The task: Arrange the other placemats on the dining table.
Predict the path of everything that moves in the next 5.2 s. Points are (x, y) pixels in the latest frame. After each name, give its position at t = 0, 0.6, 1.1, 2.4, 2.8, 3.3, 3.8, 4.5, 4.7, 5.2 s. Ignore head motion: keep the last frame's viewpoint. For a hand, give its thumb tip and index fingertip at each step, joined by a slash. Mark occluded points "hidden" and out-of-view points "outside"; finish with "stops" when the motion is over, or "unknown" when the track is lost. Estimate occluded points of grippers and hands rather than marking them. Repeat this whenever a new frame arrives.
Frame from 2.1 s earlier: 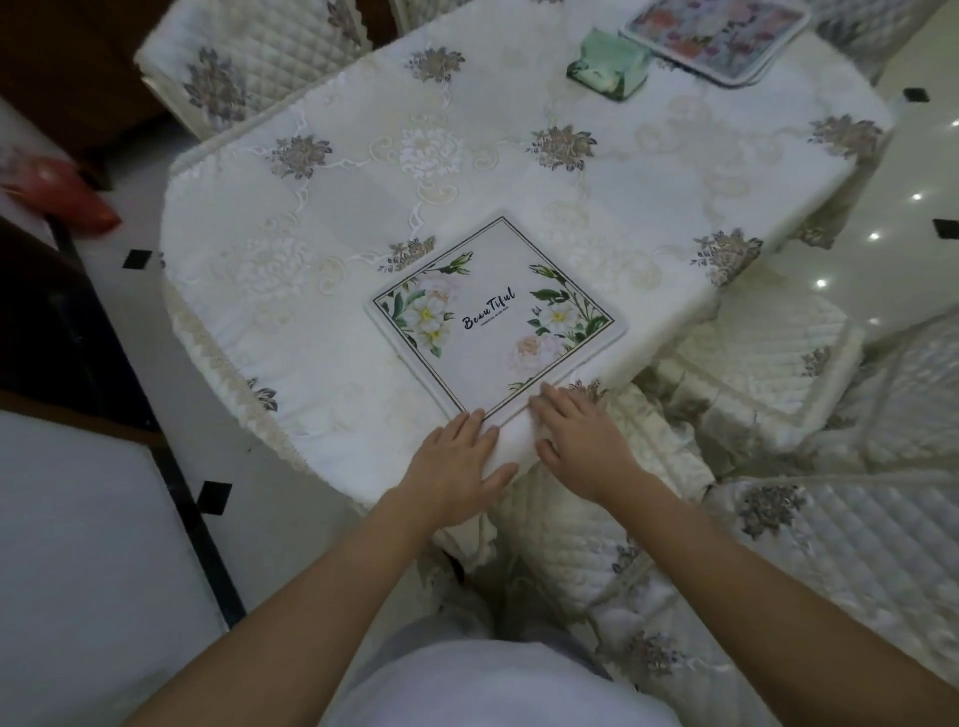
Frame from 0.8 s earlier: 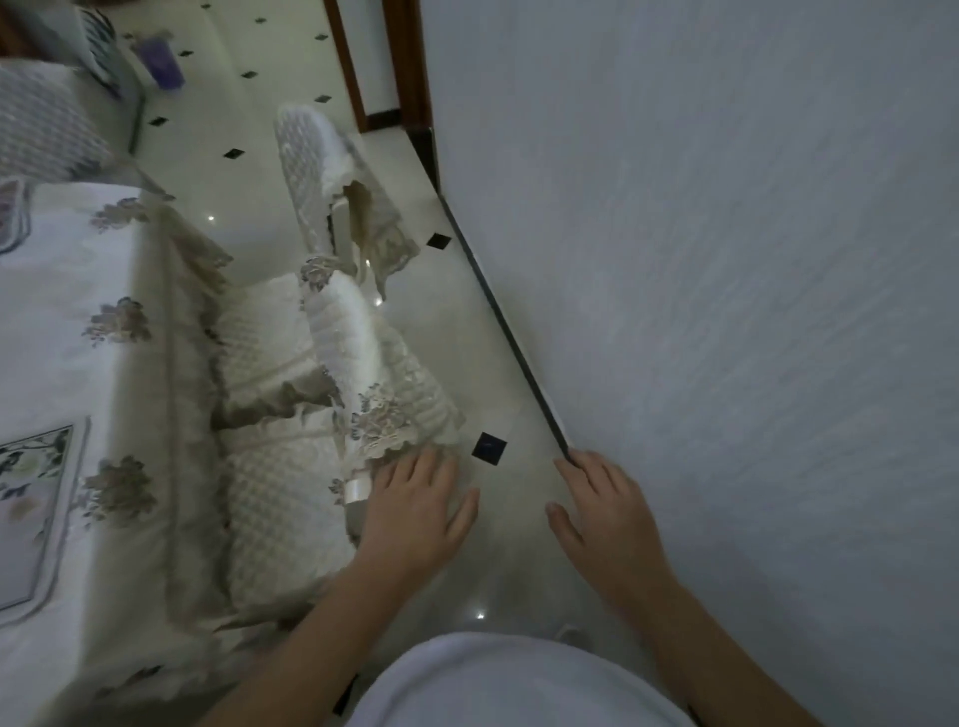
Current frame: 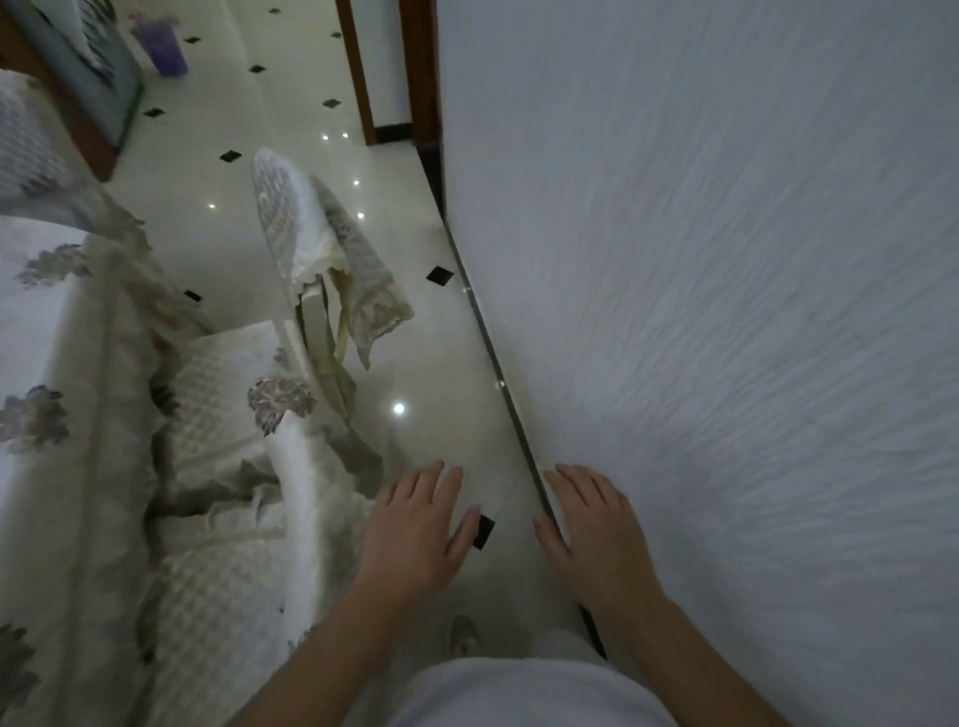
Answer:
left hand: (472, 506)/(452, 483) (429, 310)/(411, 308) (381, 203)/(365, 208) (256, 83)/(245, 100) (207, 56)/(195, 72) (152, 64)/(141, 83) (59, 88)/(52, 112) outside outside outside
right hand: (541, 515)/(550, 482) (465, 299)/(469, 287) (410, 205)/(412, 202) (272, 68)/(270, 77) (234, 49)/(230, 57) (148, 56)/(134, 64) (64, 72)/(48, 83) outside outside outside

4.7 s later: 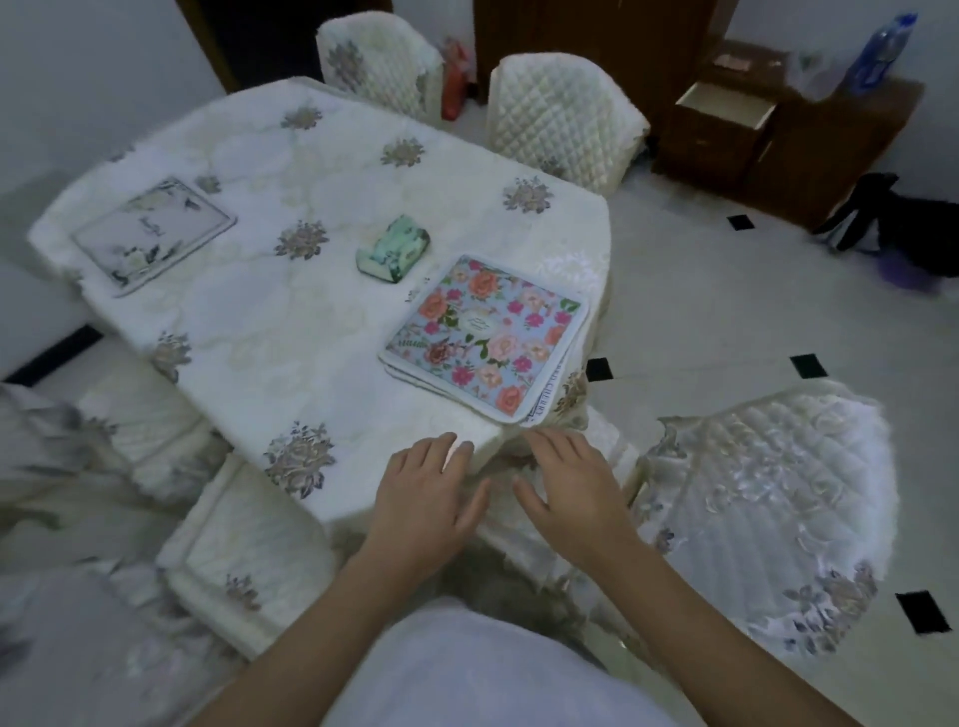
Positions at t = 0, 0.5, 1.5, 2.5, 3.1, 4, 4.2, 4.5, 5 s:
pink floral placemat: (481, 333) (481, 333) (476, 333) (427, 504) (139, 651) (163, 467) (196, 419) (202, 365) (241, 365)
left hand: (480, 481)/(462, 457) (443, 390)/(430, 386) (417, 355)/(404, 345) (337, 525)/(328, 500) (12, 726)/outside (45, 508)/(33, 488) (87, 453)/(78, 434) (105, 389)/(100, 373) (160, 397)/(157, 384)
right hand: (516, 472)/(528, 435) (495, 383)/(504, 360) (520, 302)/(525, 279) (510, 463)/(493, 439) (223, 564)/(198, 540) (242, 398)/(224, 386) (269, 359)/(251, 348) (268, 314)/(253, 303) (297, 316)/(286, 310)

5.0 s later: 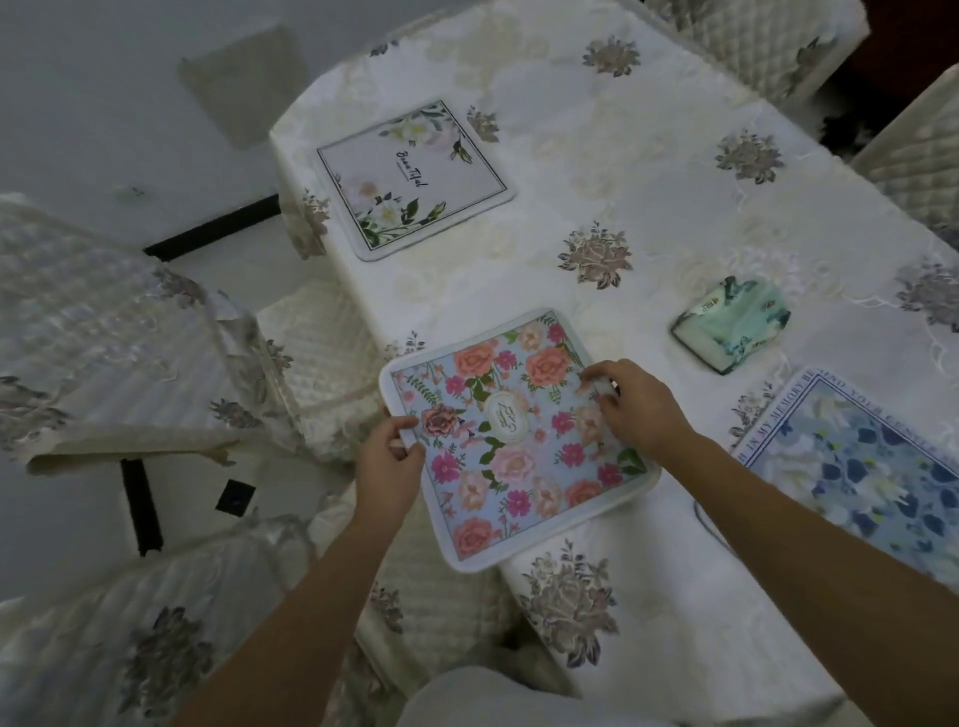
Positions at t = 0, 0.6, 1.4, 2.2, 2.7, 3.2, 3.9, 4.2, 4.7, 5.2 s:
pink floral placemat: (512, 432) (509, 430) (496, 440) (522, 421) (553, 414) stops
left hand: (416, 444)/(415, 425) (450, 369)/(449, 342) (431, 373)/(433, 364) (449, 489)/(430, 461) (477, 478)/(460, 449) (486, 491)/(471, 458) (488, 457)/(462, 436) (487, 414)/(458, 393) (508, 380)/(492, 362) (501, 381)/(479, 363)
right hand: (603, 395)/(586, 376) (621, 450)/(629, 426) (597, 480)/(604, 446) (603, 388)/(595, 360) (647, 392)/(636, 364) (647, 413)/(642, 380) (614, 400)/(606, 374) (545, 380)/(536, 339) (524, 376)/(507, 345) (541, 365)/(522, 336)

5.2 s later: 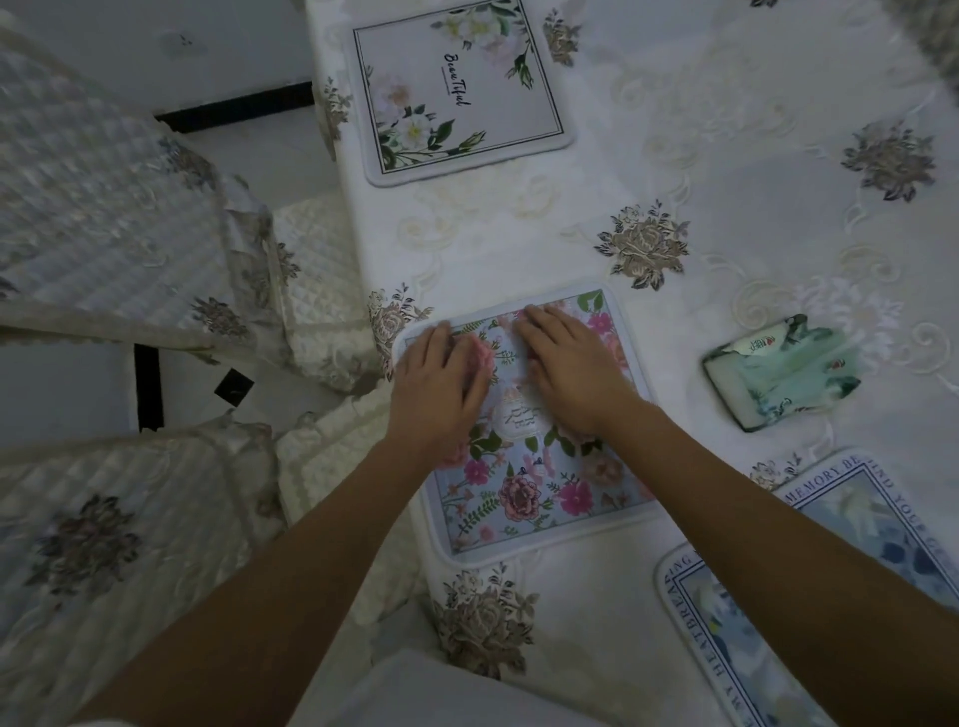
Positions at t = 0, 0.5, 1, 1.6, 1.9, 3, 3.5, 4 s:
pink floral placemat: (524, 420) (535, 420) (534, 420) (527, 423) (529, 431) (535, 446) (533, 433) (530, 423)
left hand: (481, 369)/(465, 339) (448, 374)/(435, 343) (452, 368)/(440, 335) (452, 458)/(426, 419) (463, 524)/(438, 477) (528, 604)/(509, 555) (476, 566)/(458, 513) (449, 408)/(431, 374)
right hand: (533, 361)/(524, 321) (572, 340)/(566, 303) (564, 340)/(560, 299) (615, 425)/(627, 373) (633, 508)/(646, 453) (570, 591)/(556, 534) (633, 519)/(635, 470) (589, 372)/(598, 328)

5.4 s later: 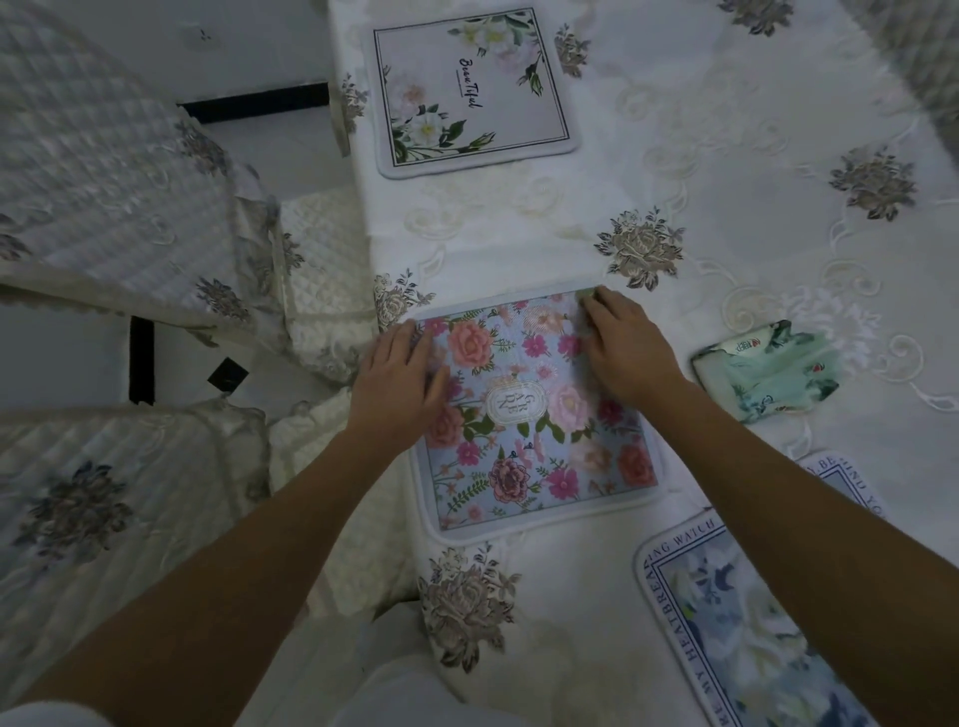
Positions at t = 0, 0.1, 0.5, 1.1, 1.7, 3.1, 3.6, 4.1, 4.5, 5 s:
left hand: (443, 365)/(425, 336) (445, 382)/(423, 352) (467, 502)/(445, 460) (486, 582)/(474, 530) (471, 563)/(463, 513) (443, 394)/(425, 366) (475, 538)/(456, 490) (512, 626)/(516, 566) (679, 695)/(670, 616) (764, 571)/(761, 522)
right hand: (588, 328)/(593, 301) (597, 351)/(603, 316) (623, 480)/(639, 433) (600, 557)/(586, 505) (612, 540)/(601, 493) (607, 383)/(613, 345) (614, 539)/(635, 487) outside/(648, 692) outside outside

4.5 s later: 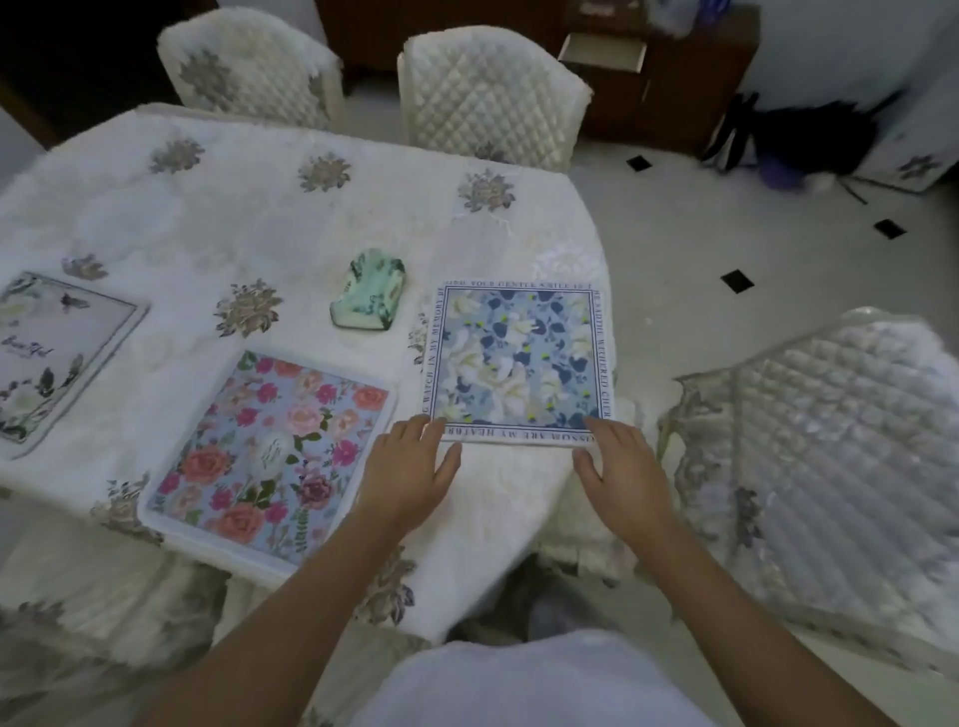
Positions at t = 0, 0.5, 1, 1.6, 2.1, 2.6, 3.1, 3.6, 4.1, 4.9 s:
blue floral placemat with lettered border: (518, 360) (521, 361) (523, 391) (670, 555) outside outside outside outside outside (858, 118)
left hand: (455, 445)/(439, 426) (461, 360)/(442, 345) (442, 390)/(437, 372) (564, 504)/(579, 478) outside outside outside outside outside (853, 122)/(849, 96)
right hand: (582, 450)/(588, 424) (595, 367)/(603, 342) (598, 384)/(600, 358) (795, 618)/(820, 573) outside outside outside outside outside (926, 78)/(907, 61)

